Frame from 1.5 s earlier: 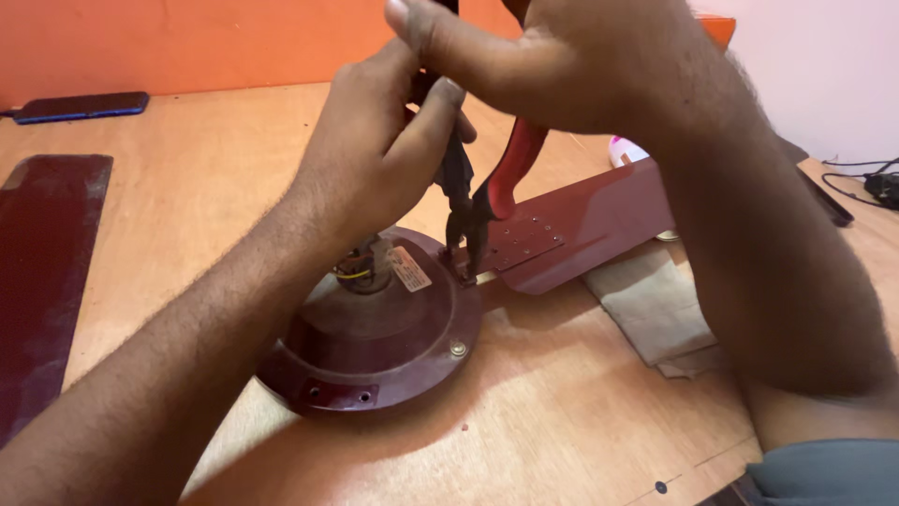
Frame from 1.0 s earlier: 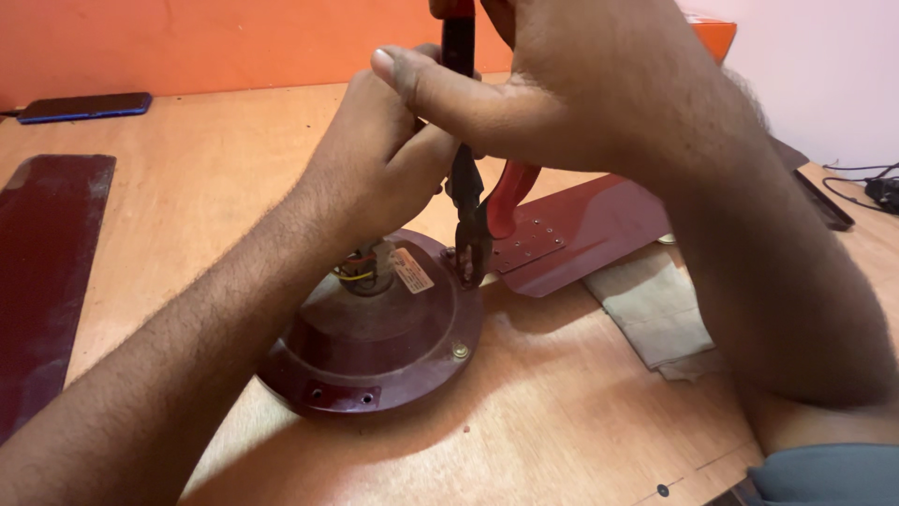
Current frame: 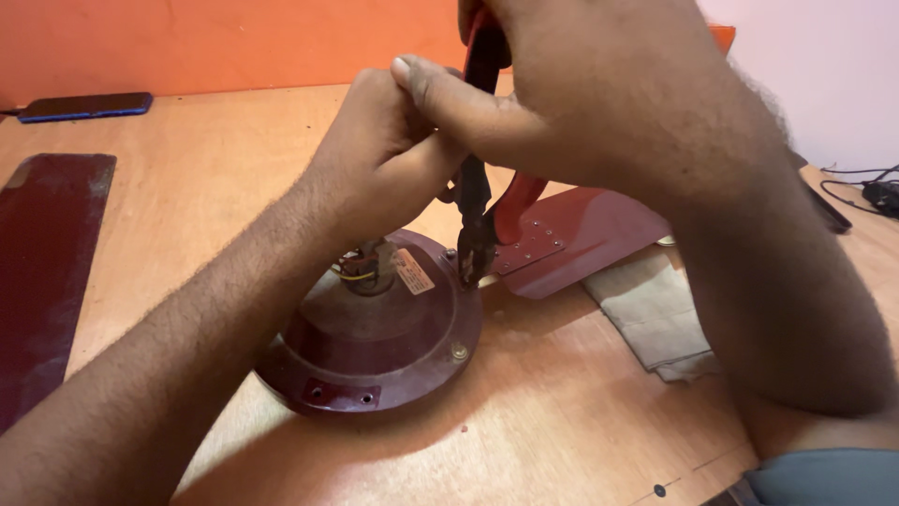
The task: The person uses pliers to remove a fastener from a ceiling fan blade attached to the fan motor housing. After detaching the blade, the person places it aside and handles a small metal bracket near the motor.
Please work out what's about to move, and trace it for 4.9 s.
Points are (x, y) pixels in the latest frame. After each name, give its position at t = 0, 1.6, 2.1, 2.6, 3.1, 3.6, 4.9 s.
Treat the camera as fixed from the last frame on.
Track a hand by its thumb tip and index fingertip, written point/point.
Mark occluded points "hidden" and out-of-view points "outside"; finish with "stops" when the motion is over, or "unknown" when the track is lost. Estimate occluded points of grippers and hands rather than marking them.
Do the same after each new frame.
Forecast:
left hand: (461, 122)/(472, 143) (468, 125)/(493, 113) (499, 161)/(533, 156) (528, 176)/(485, 132) (536, 168)/(485, 128) (532, 174)/(490, 166) (503, 163)/(524, 143)

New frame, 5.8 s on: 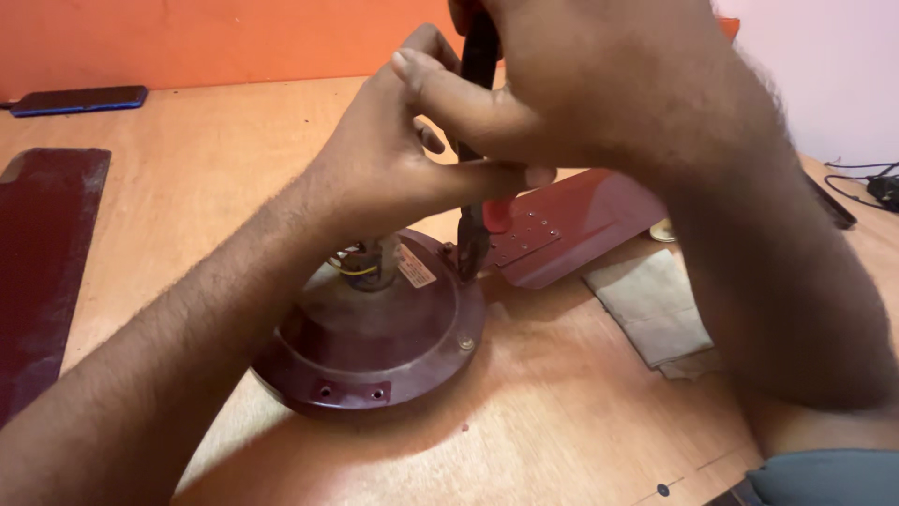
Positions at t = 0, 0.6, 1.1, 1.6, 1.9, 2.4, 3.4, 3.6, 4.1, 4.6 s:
left hand: (524, 177)/(473, 106) (529, 172)/(539, 129) (517, 180)/(532, 135) (517, 183)/(472, 121) (514, 183)/(486, 135) (534, 191)/(491, 74) (528, 152)/(477, 116) (542, 152)/(496, 100) (538, 192)/(507, 91) (538, 184)/(493, 111)

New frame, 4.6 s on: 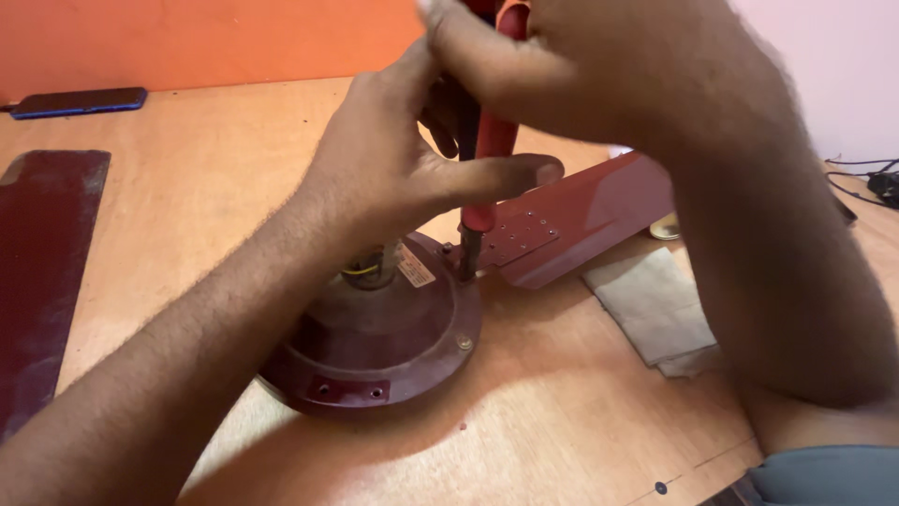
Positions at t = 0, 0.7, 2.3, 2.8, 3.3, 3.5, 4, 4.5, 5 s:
left hand: (533, 181)/(487, 108) (529, 143)/(484, 63) (477, 112)/(466, 135) (451, 73)/(455, 98) (460, 66)/(453, 100) (460, 58)/(457, 85) (464, 66)/(461, 108) (455, 67)/(463, 102) (460, 87)/(469, 122)

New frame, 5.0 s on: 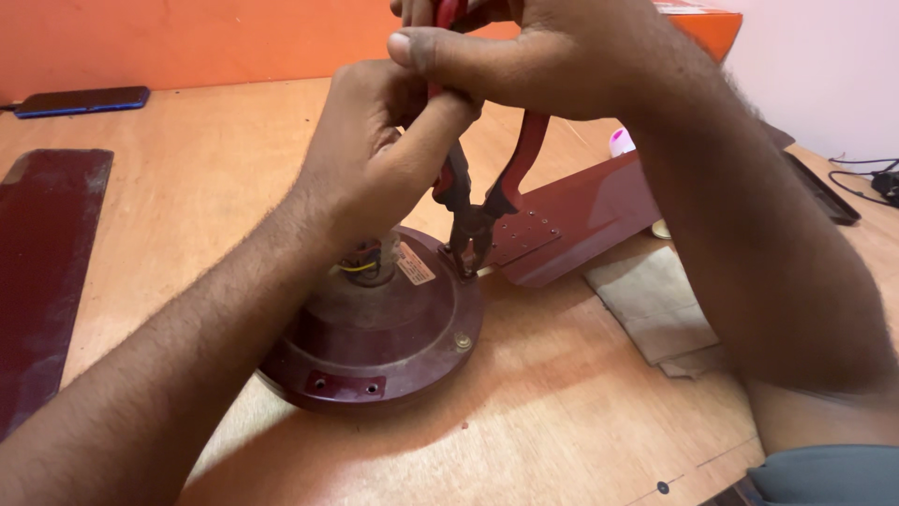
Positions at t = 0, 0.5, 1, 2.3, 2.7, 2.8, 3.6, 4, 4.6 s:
red-handled pliers: (472, 211) (469, 208) (462, 205) (468, 209) (471, 213) (474, 209) (472, 206) (469, 173) (472, 165)
left hand: (460, 87)/(469, 121) (443, 69)/(459, 97) (447, 59)/(461, 89) (456, 103)/(475, 145) (500, 154)/(501, 124) (505, 180)/(515, 139) (497, 161)/(502, 136) (512, 194)/(525, 126) (509, 182)/(482, 118)
right hand: (407, 52)/(414, 34) (486, 58)/(437, 15) (470, 45)/(477, 37) unknown

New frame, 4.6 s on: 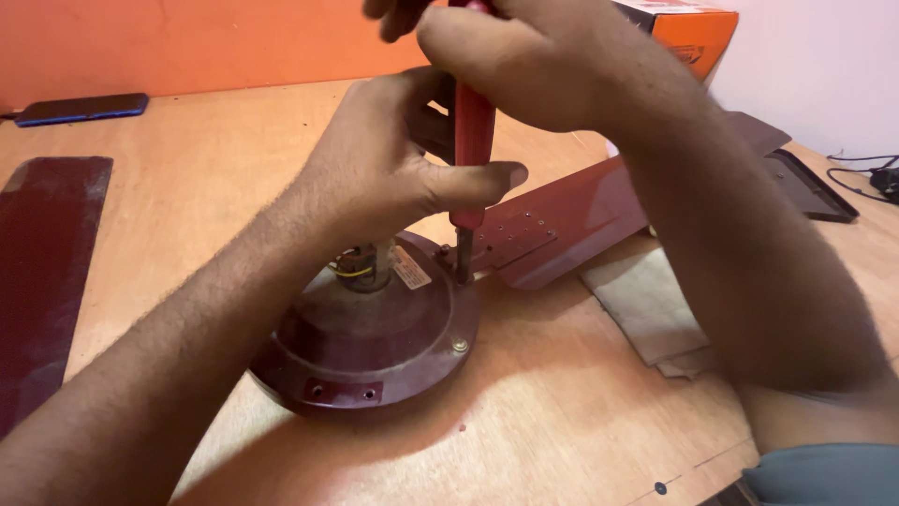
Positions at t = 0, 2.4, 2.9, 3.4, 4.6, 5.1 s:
red-handled pliers: (471, 169) (466, 216) (480, 175) (475, 206) stops
left hand: (508, 185)/(480, 123) (497, 162)/(474, 126) (523, 209)/(506, 85) (527, 177)/(457, 94) (521, 154)/(442, 98) (511, 161)/(478, 128)

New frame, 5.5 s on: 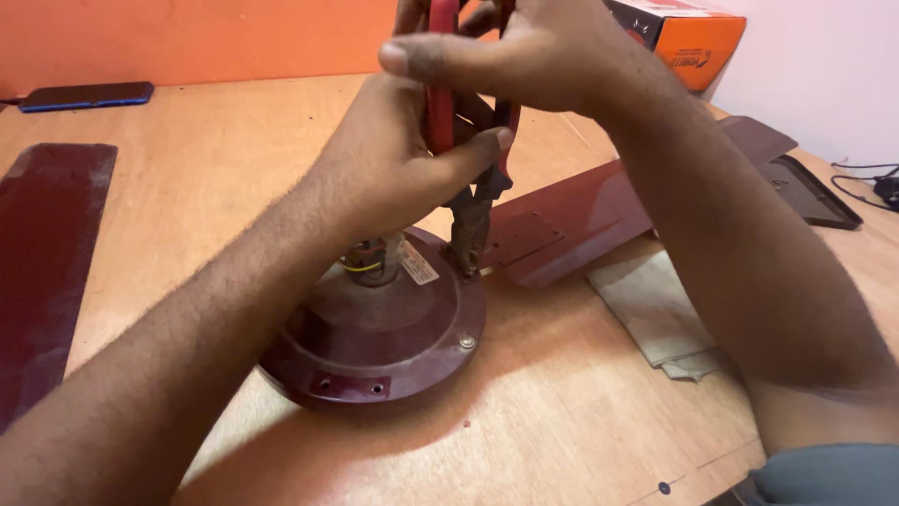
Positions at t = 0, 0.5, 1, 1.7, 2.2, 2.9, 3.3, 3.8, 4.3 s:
red-handled pliers: (473, 197) (471, 171) (481, 166) (483, 198) (484, 197) (483, 197) (481, 198) (479, 203) (475, 206)
left hand: (497, 139)/(494, 120) (532, 208)/(511, 136) (535, 200)/(477, 122) (486, 111)/(462, 117) (472, 91)/(446, 106) (473, 99)/(449, 116) (474, 101)/(456, 129) (458, 93)/(447, 117) (440, 80)/(423, 136)
right hand: (405, 55)/(424, 32) (442, 86)/(416, 43) unknown

